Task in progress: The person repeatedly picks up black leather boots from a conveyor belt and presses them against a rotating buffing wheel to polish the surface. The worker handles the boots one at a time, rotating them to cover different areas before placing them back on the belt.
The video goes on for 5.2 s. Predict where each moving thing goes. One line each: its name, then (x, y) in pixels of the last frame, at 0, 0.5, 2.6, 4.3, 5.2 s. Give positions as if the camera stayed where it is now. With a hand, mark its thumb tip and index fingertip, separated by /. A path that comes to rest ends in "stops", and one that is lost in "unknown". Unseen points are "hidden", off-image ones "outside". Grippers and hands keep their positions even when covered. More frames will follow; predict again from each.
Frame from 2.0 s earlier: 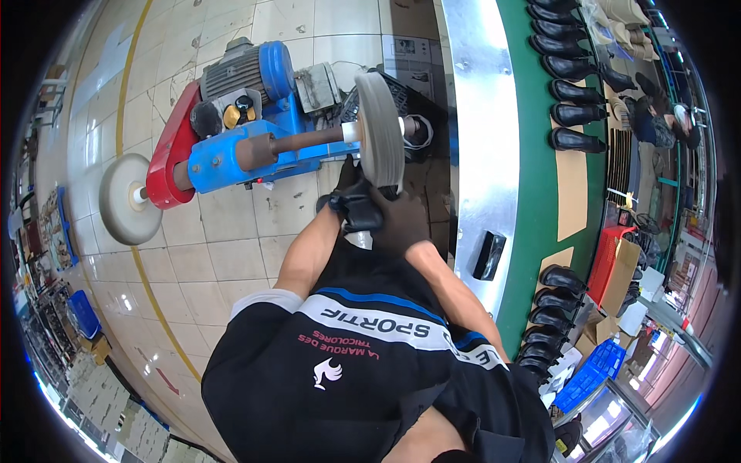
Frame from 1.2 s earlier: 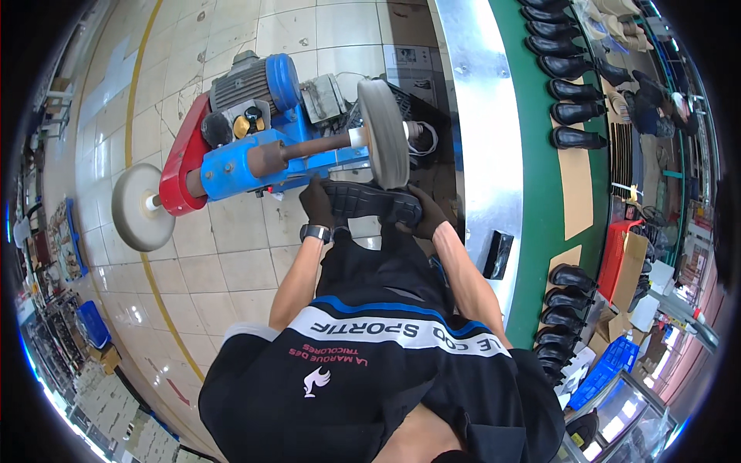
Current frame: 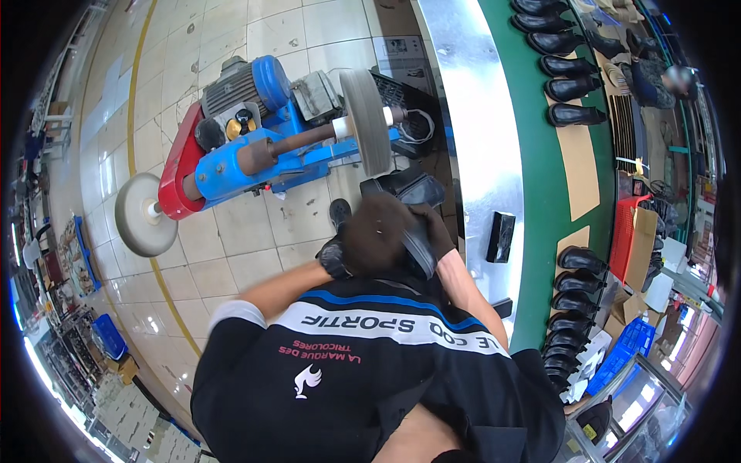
black leather ankle boot: (408, 214) (369, 206) (384, 201) (601, 207) (594, 211)
black leather ankle boot: (575, 115) (575, 115) (575, 115) (575, 115) (578, 134)
left hand: (395, 225)/(395, 214) (346, 165)/(355, 165) (361, 185)/(368, 173) (347, 207)/(355, 221) (406, 202)/(412, 196)
right hand: (411, 205)/(392, 208) (370, 193)/(359, 195) (419, 206)/(387, 213) (578, 216)/(583, 213) (577, 142)/(571, 130)

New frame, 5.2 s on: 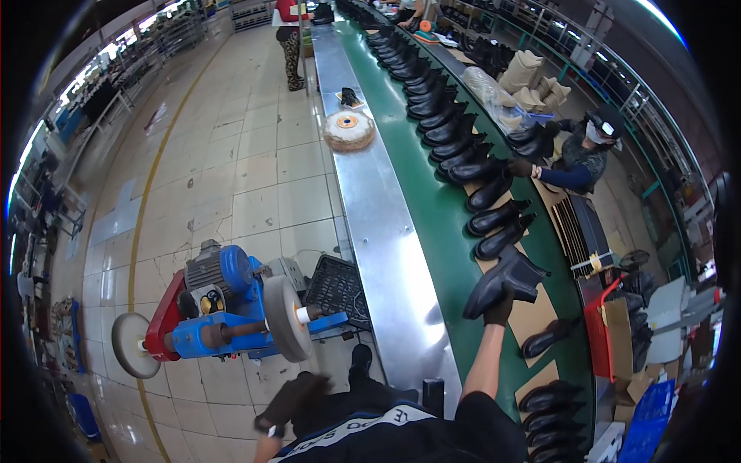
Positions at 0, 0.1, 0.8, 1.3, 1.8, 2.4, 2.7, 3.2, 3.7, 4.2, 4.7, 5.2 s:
black leather ankle boot: (505, 281) (497, 296) (300, 414) (334, 380) (330, 386) (294, 381) (304, 386) (340, 376) (303, 374) (303, 391) (323, 376) (312, 390)
left hand: (318, 382)/(328, 377) (350, 363)/(358, 349) (273, 367)/(296, 364) (298, 333)/(324, 330) (289, 333)/(320, 341) (302, 345)/(328, 348) (300, 347)/(329, 353) (309, 338)/(319, 337) (284, 334)/(284, 340) (342, 393)/(341, 387) (306, 337)/(321, 341) (301, 346)/(315, 350)
right hand: (510, 286)/(504, 276) (489, 304)/(488, 289) (351, 448)/(337, 408) (338, 384)/(331, 383) (336, 406)/(336, 397) (309, 401)/(302, 369) (313, 407)/(307, 377) (338, 376)/(328, 376) (339, 372)/(332, 374) (316, 374)/(310, 372) (322, 366)/(312, 365) (313, 388)/(307, 387)

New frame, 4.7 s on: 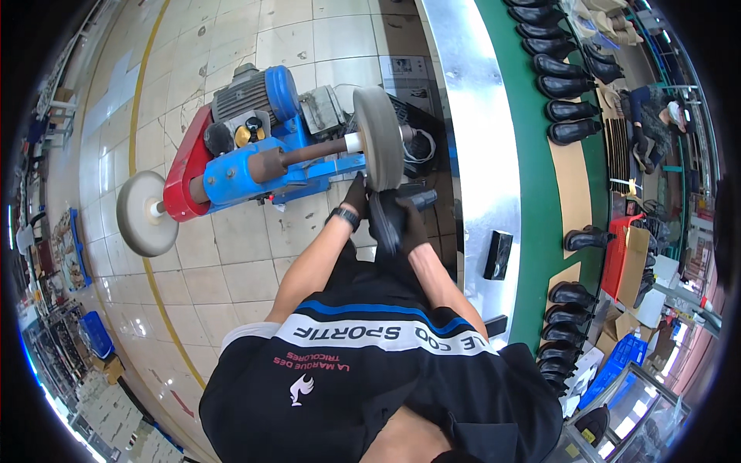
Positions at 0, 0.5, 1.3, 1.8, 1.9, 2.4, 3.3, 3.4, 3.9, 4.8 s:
black leather ankle boot: (394, 214) (387, 232) (387, 237) (410, 231) (408, 227) (390, 221) (371, 202) (367, 205) (436, 216) (596, 225)
left hand: (363, 170)/(380, 176) (365, 179)/(381, 184) (370, 189)/(380, 181) (382, 212)/(388, 191) (380, 211)/(388, 189) (370, 202)/(379, 200) (341, 220)/(345, 207) (336, 225)/(341, 212) (387, 227)/(384, 219) (385, 140)/(399, 147)
right hand: (395, 201)/(378, 201) (390, 228)/(379, 228) (397, 262)/(409, 223) (427, 252)/(408, 242) (431, 245)/(406, 236) (426, 235)/(394, 228) (392, 202)/(378, 200) (386, 201)/(377, 198) (453, 220)/(465, 212) (576, 221)/(572, 226)

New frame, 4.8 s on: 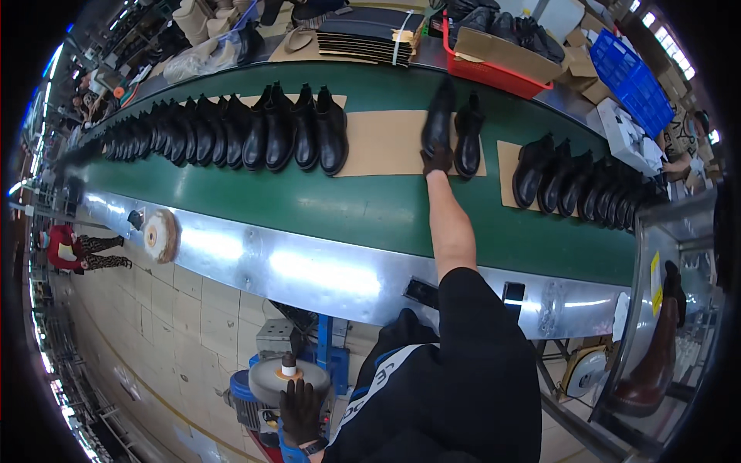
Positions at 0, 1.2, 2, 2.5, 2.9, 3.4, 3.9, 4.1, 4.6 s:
black leather ankle boot: (438, 125) (436, 156) stops
black leather ankle boot: (331, 134) (298, 262) (363, 411) (358, 370) (369, 377) (359, 408) (365, 393) (357, 369) (337, 390)
left hand: (282, 397)/(291, 384) (308, 351)/(284, 328) (328, 415)/(325, 396) (309, 372)/(315, 348) (316, 376)/(325, 357) (324, 381)/(329, 368) (330, 375)/(332, 361) (325, 375)/(325, 362) (297, 403)/(299, 400)
right hand: (433, 139)/(440, 140) (308, 269)/(298, 245) (395, 406)/(380, 389) (354, 373)/(354, 373) (383, 386)/(379, 376) (377, 411)/(340, 406) (375, 407)/(350, 394) (366, 381)/(365, 370) (353, 360)/(353, 370)

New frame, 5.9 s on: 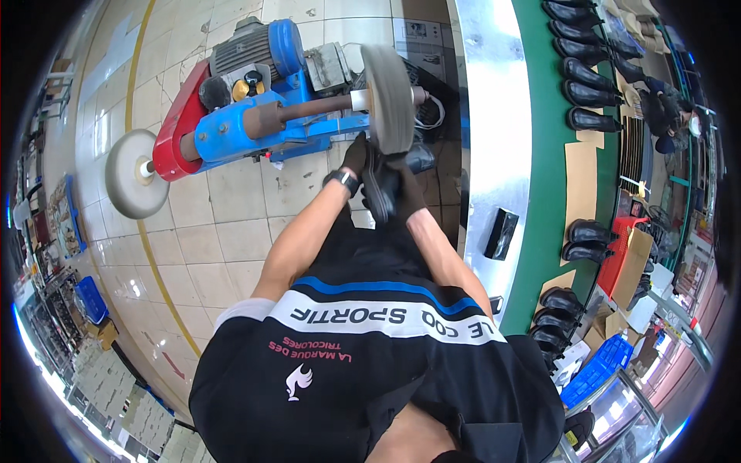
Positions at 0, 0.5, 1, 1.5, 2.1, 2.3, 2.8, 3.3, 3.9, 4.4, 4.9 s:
black leather ankle boot: (388, 183) (392, 194) (418, 186) (414, 198) (393, 172) (395, 164) (352, 163) (539, 219) (598, 235) stops
black polishing wax block: (500, 234) (500, 234) (500, 234) (500, 234) (500, 234) (500, 234) (500, 234) (500, 234) (500, 234) (494, 231) (413, 176)
left hand: (373, 133)/(386, 143) (353, 163)/(359, 162) (396, 147)/(406, 138) (382, 150)/(401, 160) (365, 159)/(375, 155) (366, 152)/(377, 147) (320, 174)/(322, 162) (450, 154)/(463, 170) (409, 173)/(406, 180) (402, 192)/(403, 195) (404, 191)/(415, 173)
right hand: (397, 164)/(382, 164) (400, 243)/(424, 195) (442, 200)/(421, 195) (452, 217)/(416, 210) (420, 189)/(399, 183) (417, 166)/(394, 165) (381, 155)/(371, 159) (525, 219)/(527, 220) (563, 213)/(565, 218) (476, 233)/(495, 232) (397, 186)/(423, 162)

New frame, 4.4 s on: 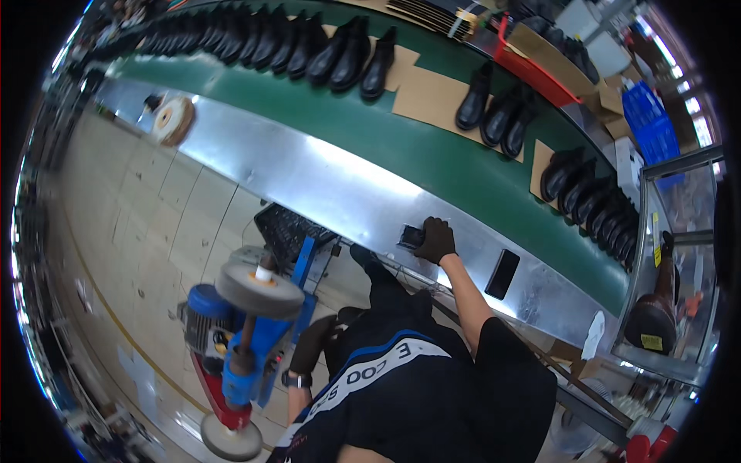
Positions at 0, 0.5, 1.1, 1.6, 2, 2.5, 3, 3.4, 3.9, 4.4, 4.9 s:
black leather ankle boot: (377, 67) (377, 67) (377, 67) (377, 67) (377, 67) (377, 67) (377, 67) (386, 77) (372, 120) (320, 329) (307, 351)
black polishing wax block: (417, 238) (322, 302) (306, 308) (302, 312) (301, 312) (424, 244) stops
left hand: (325, 323)/(336, 316) (340, 307)/(330, 289) (278, 306)/(302, 285) (273, 307)/(298, 285) (274, 307)/(305, 291) (325, 359)/(336, 362) (313, 352)/(319, 353) (314, 395)/(324, 395) (308, 251)/(306, 233) (280, 294)/(298, 284) (276, 340)/(293, 318)
right hand: (417, 250)/(427, 228) (332, 311)/(326, 277) (315, 318)/(309, 284) (313, 321)/(307, 286) (315, 319)/(305, 286) (425, 251)/(434, 233) (372, 118)/(392, 105) (374, 85)/(398, 83) (372, 147)/(366, 130) (379, 283)/(312, 264) (369, 359)/(342, 325)

